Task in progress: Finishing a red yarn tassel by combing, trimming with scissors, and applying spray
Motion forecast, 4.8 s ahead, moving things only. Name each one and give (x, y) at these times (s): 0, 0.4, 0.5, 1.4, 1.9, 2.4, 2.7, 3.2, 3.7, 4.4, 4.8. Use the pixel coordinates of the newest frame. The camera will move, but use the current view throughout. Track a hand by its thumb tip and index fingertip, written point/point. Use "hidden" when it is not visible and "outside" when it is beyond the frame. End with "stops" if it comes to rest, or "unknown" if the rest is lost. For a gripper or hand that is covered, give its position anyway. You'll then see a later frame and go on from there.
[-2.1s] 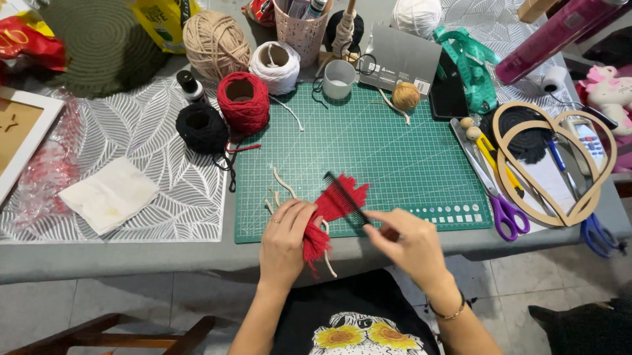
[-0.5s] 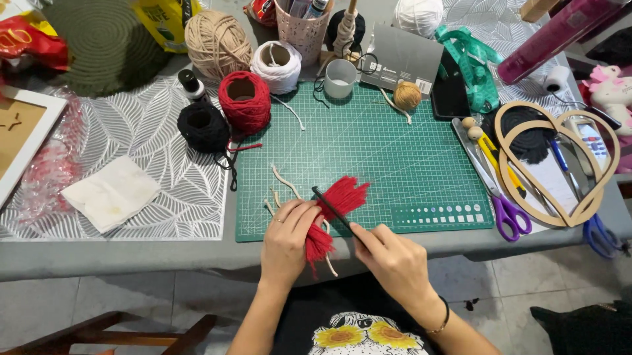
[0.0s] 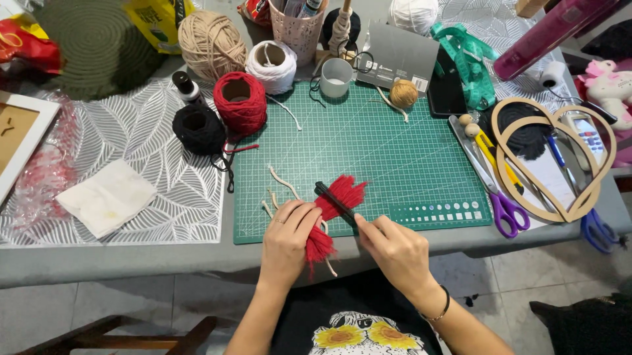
black tail comb: (354, 221) (364, 212) (367, 211) (353, 218) (365, 206) (371, 205) (390, 194) (370, 202) (392, 191) (390, 191) (369, 209)
left hand: (317, 217)/(319, 209) (324, 216)/(321, 209) (324, 216)/(321, 209) (331, 220)/(326, 209) (330, 216)/(328, 213) (331, 218)/(329, 214) stops
right hand: (364, 221)/(358, 219) (372, 217)/(369, 215) (370, 216)/(368, 212) (361, 220)/(355, 215) (374, 211)/(368, 207) (371, 210)/(370, 202) (388, 200)/(388, 192) (377, 208)/(375, 205) (392, 197)/(392, 189) (395, 195)/(392, 191) (375, 212)/(371, 207)

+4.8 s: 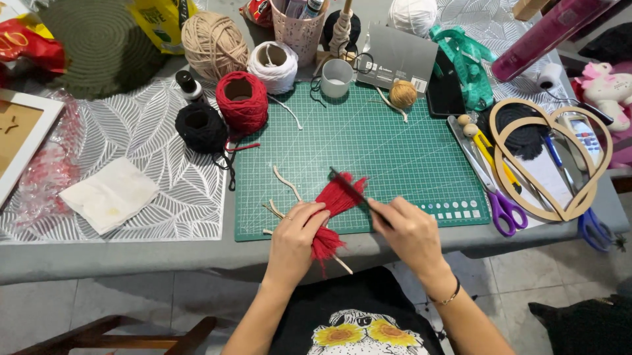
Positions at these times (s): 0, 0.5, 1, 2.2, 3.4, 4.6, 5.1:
red yarn tassel doll: (330, 211) (329, 209) (328, 210) (325, 209) (326, 209) (337, 197) (321, 202)
black tail comb: (369, 207) (344, 224) (427, 169) stops
left hand: (328, 218)/(327, 213) (331, 219)/(329, 213) (329, 218)/(326, 214) (320, 220)/(324, 212) (327, 217)/(323, 207) (341, 218)/(313, 174) (328, 222)/(297, 192)
right hand: (375, 210)/(371, 205) (348, 229)/(344, 216) (425, 173)/(424, 161) (346, 215)/(352, 152) (378, 204)/(385, 149) (389, 211)/(385, 188) (528, 217)/(532, 202)

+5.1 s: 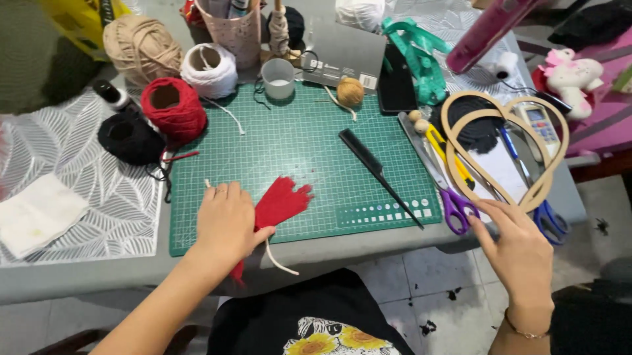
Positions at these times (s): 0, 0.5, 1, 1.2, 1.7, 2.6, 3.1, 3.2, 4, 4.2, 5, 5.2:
red yarn tassel doll: (269, 210) (272, 218) (264, 225) (265, 225) (267, 228) (275, 239) stops
purple-handled scissors: (447, 194) (448, 195) (470, 206) (439, 243) (334, 280) (322, 263) (325, 261) (326, 260) (330, 258) (328, 258) (322, 253) (323, 253)
left hand: (276, 231)/(242, 201) (267, 231)/(248, 217) (266, 239)/(247, 229) (264, 236)/(241, 228) (273, 241)/(255, 240) (283, 256)/(255, 243) (283, 256)/(257, 245) (283, 256)/(255, 243) (282, 252)/(256, 239) (283, 253)/(253, 235) stops
right hand: (473, 217)/(476, 202) (459, 224)/(465, 195) (483, 238)/(480, 205) (423, 271)/(434, 261) (335, 309)/(343, 309) (319, 284)/(328, 289) (319, 283)/(335, 288) (320, 283)/(336, 288) (322, 282)/(341, 288) (326, 280)/(339, 287) (318, 274)/(333, 281) (322, 275)/(335, 282)

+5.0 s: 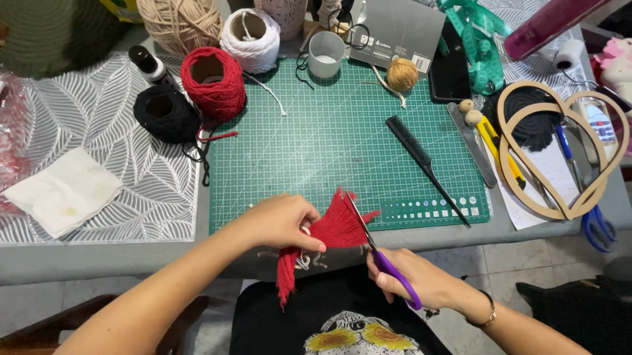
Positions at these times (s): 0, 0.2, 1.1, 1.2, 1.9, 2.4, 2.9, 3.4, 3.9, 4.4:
left hand: (324, 251)/(295, 227) (325, 250)/(296, 227) (329, 246)/(341, 207) (329, 246)/(340, 205) (328, 245)/(346, 217) (329, 245)/(348, 202) (330, 249)/(349, 209) (330, 248)/(350, 205) (330, 246)/(354, 206) (330, 252)/(350, 209)

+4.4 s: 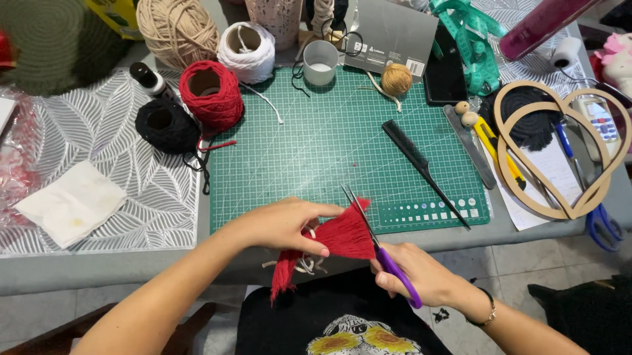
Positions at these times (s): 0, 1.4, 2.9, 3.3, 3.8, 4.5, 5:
red yarn tassel doll: (321, 236) (315, 233) (271, 225) (284, 202) (307, 192) (279, 186) (292, 188)
purple-handled scissors: (378, 250) (390, 247) (474, 177) (468, 179) stops
left hand: (328, 255)/(347, 213) (322, 251)/(342, 209) (269, 247)/(287, 212) (278, 213)/(296, 182) (299, 210)/(307, 168) (337, 238)/(322, 187) (429, 350)/(460, 306)
right hand: (374, 278)/(385, 277) (391, 276)/(396, 277) (480, 206)/(487, 174) (383, 179)/(370, 161) (336, 234)/(335, 189) (437, 272)/(425, 265) (492, 304)/(479, 293)

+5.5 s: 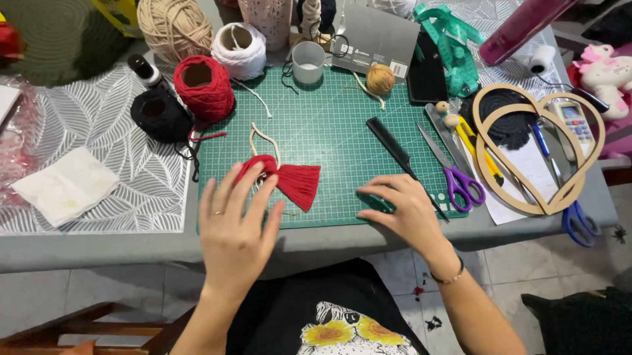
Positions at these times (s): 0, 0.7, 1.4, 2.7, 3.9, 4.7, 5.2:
red yarn tassel doll: (281, 178) (281, 178) (267, 171) (301, 182) stops
black tail comb: (403, 161) (403, 161) (403, 161) (403, 161) (403, 161) (404, 164) (416, 154)
left hand: (280, 197)/(274, 179) (261, 193)/(234, 145) (250, 177)/(252, 162) (296, 188)/(287, 156) (283, 193)/(283, 162) (277, 194)/(265, 185) (267, 198)/(266, 183)
right hand: (358, 213)/(360, 188) (488, 315)/(482, 299) (260, 182)/(243, 149) (302, 183)/(304, 173) (303, 185)/(290, 185) (401, 180)/(409, 162) (418, 167)/(422, 158)

